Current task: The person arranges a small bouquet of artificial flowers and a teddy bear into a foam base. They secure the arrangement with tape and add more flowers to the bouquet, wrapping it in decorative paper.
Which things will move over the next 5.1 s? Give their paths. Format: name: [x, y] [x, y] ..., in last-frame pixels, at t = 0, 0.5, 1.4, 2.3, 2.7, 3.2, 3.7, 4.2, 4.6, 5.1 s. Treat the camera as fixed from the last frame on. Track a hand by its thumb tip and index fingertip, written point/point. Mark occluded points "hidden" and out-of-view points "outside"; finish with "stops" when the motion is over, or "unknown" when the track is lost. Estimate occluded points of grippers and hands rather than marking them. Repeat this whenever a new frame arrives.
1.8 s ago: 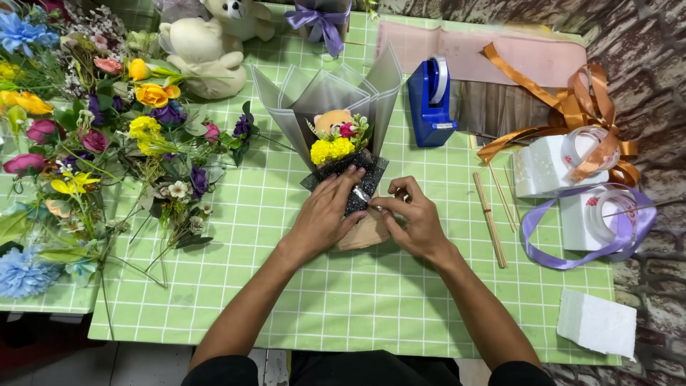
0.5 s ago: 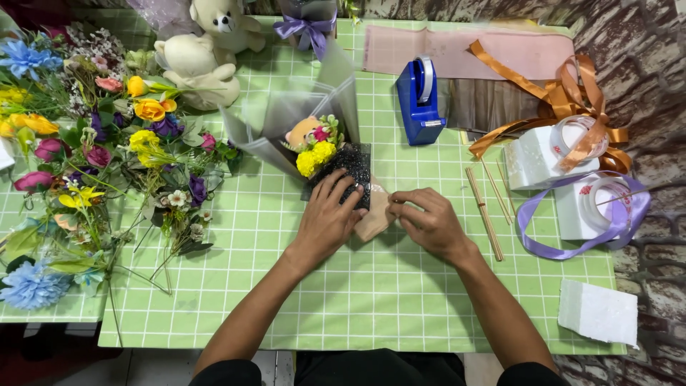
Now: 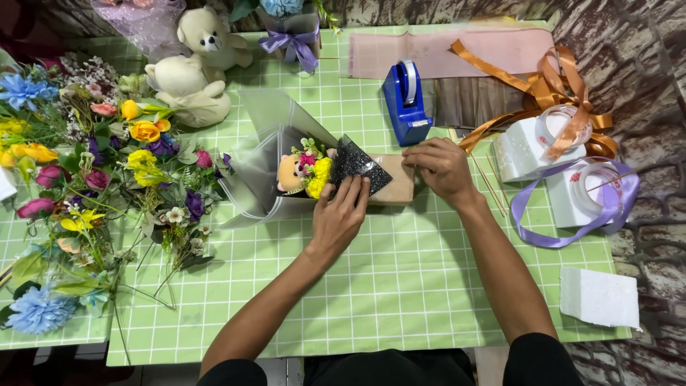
right hand: [414, 155]/[405, 163] [417, 97]/[403, 111] [411, 163]/[402, 159] [374, 175]/[380, 160] [370, 166]/[370, 151] [371, 192]/[376, 179] [375, 190]/[379, 178] [383, 182]/[384, 172] [377, 190]/[373, 185] [388, 197]/[376, 186]

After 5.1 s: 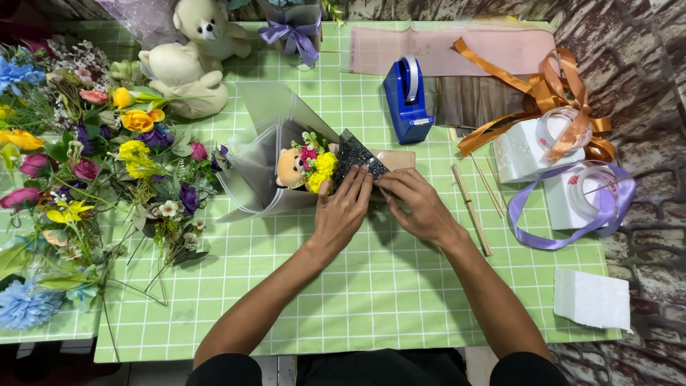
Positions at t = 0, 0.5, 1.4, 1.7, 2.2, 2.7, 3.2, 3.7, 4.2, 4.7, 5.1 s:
right hand: [389, 196]/[377, 185] [387, 199]/[376, 192] [378, 194]/[375, 182] [375, 198]/[374, 183] [408, 155]/[414, 149] [428, 100]/[424, 110] [427, 153]/[420, 154] [376, 186]/[382, 162] [384, 191]/[397, 171] [388, 183]/[386, 179] [381, 188]/[382, 183]

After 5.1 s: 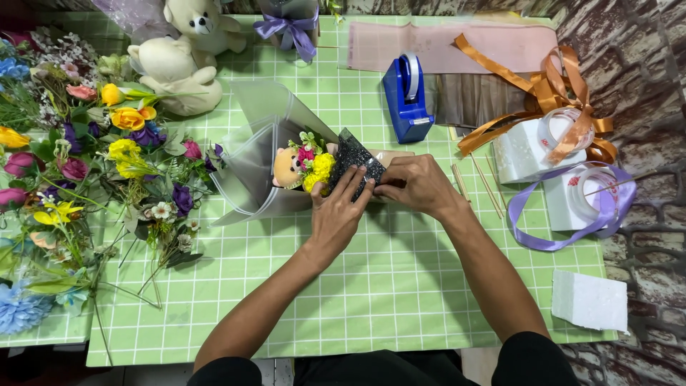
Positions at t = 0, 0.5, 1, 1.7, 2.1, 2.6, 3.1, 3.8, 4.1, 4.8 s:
wrapped teddy bear and flower bouquet: [315, 169] [315, 169] [316, 169] [317, 169] [319, 161] [330, 153] [317, 146] [317, 132] stops
left hand: [354, 195]/[371, 185] [356, 194]/[370, 184] [356, 194]/[372, 184] [361, 192]/[373, 186] [366, 193]/[371, 191] [324, 228]/[330, 204] [331, 225]/[307, 196] [329, 224]/[297, 197] [298, 215]/[287, 207] [417, 140]/[429, 131]
right hand: [380, 189]/[382, 185] [383, 193]/[384, 180] [394, 202]/[388, 183] [390, 205]/[387, 152] [381, 214]/[384, 162] [355, 239]/[353, 196] [362, 216]/[366, 169] [425, 87]/[410, 105] [412, 84]/[402, 106] [455, 142]/[450, 163]

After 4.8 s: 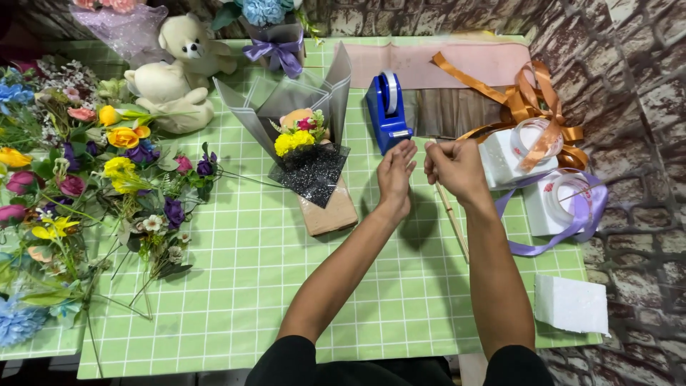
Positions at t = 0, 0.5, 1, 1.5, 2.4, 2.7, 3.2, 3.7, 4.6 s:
left hand: [396, 150]/[408, 142] [409, 135]/[410, 140] [405, 138]/[404, 140] [372, 145]/[366, 143] [271, 181]/[267, 180] [271, 196]/[268, 197] [280, 204]/[278, 208] [274, 204]/[274, 209] [291, 205]/[292, 208]
right hand: [428, 151]/[424, 170] [416, 190]/[414, 212] [416, 188]/[411, 209] [398, 182]/[401, 208] [335, 191]/[348, 204] [342, 178]/[351, 194] [345, 179]/[357, 191] [345, 180]/[353, 190] [346, 184]/[349, 191]

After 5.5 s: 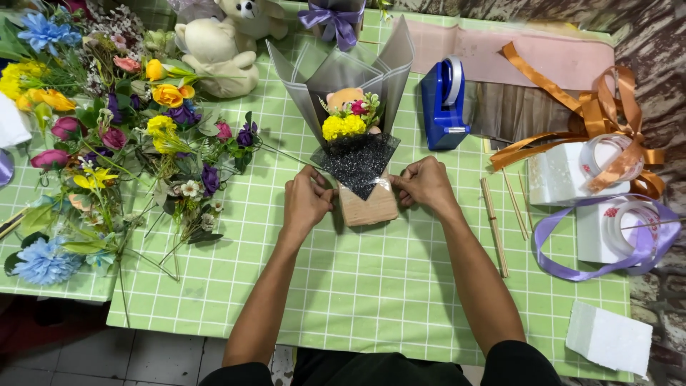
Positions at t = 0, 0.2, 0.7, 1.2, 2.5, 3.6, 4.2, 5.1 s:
wrapped teddy bear and flower bouquet: [352, 131] [352, 131] [346, 129] [345, 127] [360, 135] [386, 152] [388, 156] [378, 157]
left hand: [332, 193]/[324, 187] [330, 195]/[324, 188] [353, 184]/[344, 166] [357, 184]/[349, 152] [358, 197]/[325, 167] [373, 177]/[353, 153] [379, 173]/[355, 147] [360, 169]/[351, 157]
right hand: [382, 178]/[400, 193] [391, 181]/[400, 192] [368, 176]/[364, 168] [370, 180]/[355, 148] [376, 189]/[387, 164] [412, 174]/[403, 146] [412, 163]/[409, 182] [395, 175]/[403, 168]

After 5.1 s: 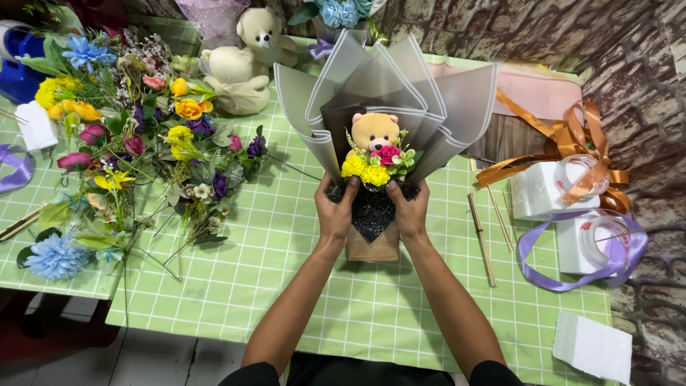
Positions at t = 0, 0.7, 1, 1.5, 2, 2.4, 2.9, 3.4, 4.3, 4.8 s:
left hand: [360, 171]/[352, 163] [376, 179]/[354, 163] [373, 176]/[357, 153] [362, 174]/[351, 161] [305, 178]/[319, 200] [337, 190]/[337, 186] [337, 189]/[335, 184] [335, 188]/[337, 184] [367, 202]/[364, 202] [360, 214]/[340, 195]
right hand: [390, 181]/[397, 177] [391, 172]/[410, 152] [390, 172]/[407, 144] [379, 170]/[389, 148] [430, 172]/[424, 179] [404, 187]/[409, 177] [403, 185]/[412, 178] [404, 185]/[408, 179] [384, 201]/[387, 193] [387, 205]/[393, 192]

